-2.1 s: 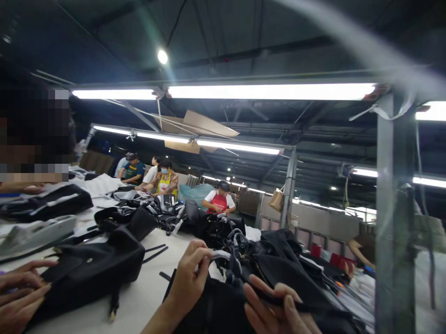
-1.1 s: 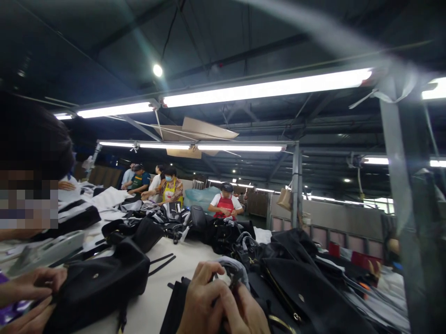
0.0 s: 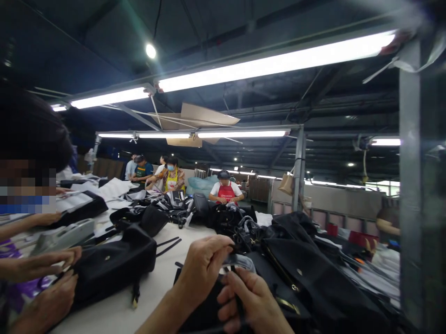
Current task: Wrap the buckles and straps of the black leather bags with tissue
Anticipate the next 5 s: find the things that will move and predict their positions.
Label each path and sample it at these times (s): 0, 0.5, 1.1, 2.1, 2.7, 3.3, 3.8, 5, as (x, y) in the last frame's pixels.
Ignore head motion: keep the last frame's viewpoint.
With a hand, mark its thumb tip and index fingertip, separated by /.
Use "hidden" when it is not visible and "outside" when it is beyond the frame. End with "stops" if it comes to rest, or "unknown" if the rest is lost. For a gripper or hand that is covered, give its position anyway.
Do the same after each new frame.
black leather bag with gold-buckled strap: (223, 311) outside outside (221, 332) (221, 325) (219, 324) (219, 323) (225, 317)
left hand: (228, 245)/(235, 247) (231, 275)/(224, 269) (227, 310)/(226, 301) (230, 304)/(229, 290) (224, 297)/(219, 299) (216, 298)/(215, 296) (223, 296)/(214, 291) (210, 299)/(217, 311)
right hand: (226, 266)/(222, 279) (229, 301)/(230, 312) (226, 290)/(222, 286) (226, 307)/(229, 286) (222, 293)/(229, 279) (221, 298)/(225, 287) (217, 294)/(224, 286) (236, 296)/(245, 302)

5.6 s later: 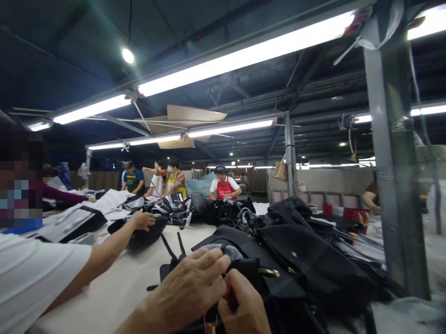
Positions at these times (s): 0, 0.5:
right hand: (224, 300)/(229, 302) (220, 283)/(228, 294)

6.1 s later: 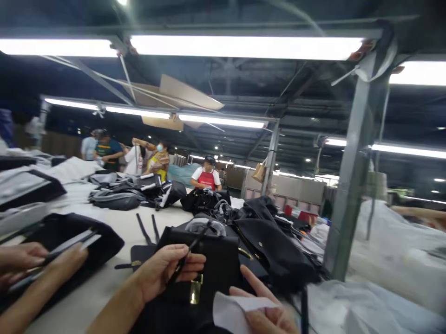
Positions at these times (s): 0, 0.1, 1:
black leather bag with gold-buckled strap: (195, 286) (192, 286) (189, 277)
white tissue piece: (237, 312) (213, 295) (202, 274)
left hand: (194, 248)/(191, 251) (190, 249)/(188, 252) (198, 260)/(190, 267)
right hand: (248, 303)/(241, 269) (222, 291)/(217, 271) (198, 270)/(190, 274)

